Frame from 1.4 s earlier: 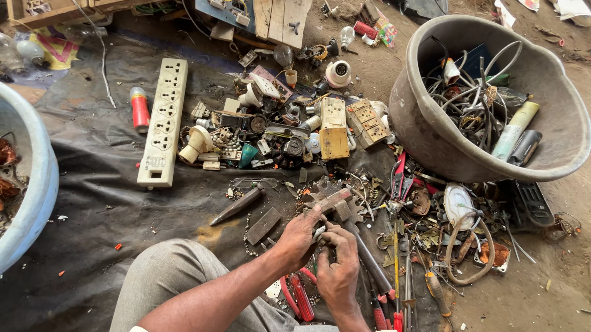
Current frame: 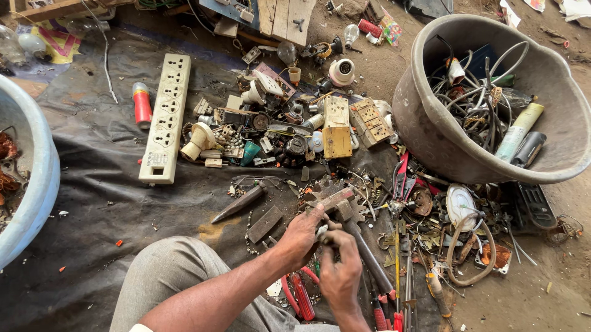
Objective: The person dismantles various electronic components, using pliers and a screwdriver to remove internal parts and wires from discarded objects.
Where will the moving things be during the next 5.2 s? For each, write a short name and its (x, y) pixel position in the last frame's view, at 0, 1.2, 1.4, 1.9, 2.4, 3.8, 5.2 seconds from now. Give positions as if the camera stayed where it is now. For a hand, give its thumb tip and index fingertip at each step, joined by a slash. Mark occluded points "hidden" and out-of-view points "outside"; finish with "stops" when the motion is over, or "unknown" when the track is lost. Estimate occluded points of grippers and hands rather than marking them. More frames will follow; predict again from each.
small white and metal electrical component: (321, 231) (320, 230) (320, 229) (320, 229) (318, 228) (285, 179) (288, 181)
left hand: (317, 206)/(325, 220) (315, 203)/(324, 217) (315, 203)/(325, 217) (314, 204)/(323, 218) (313, 200)/(322, 216) (272, 153)/(286, 161) (275, 156)/(289, 166)
right hand: (324, 242)/(325, 233) (328, 246)/(331, 234) (323, 243)/(324, 234) (325, 243)/(326, 238) (320, 245)/(332, 230) (319, 178)/(306, 173) (381, 188)/(378, 179)

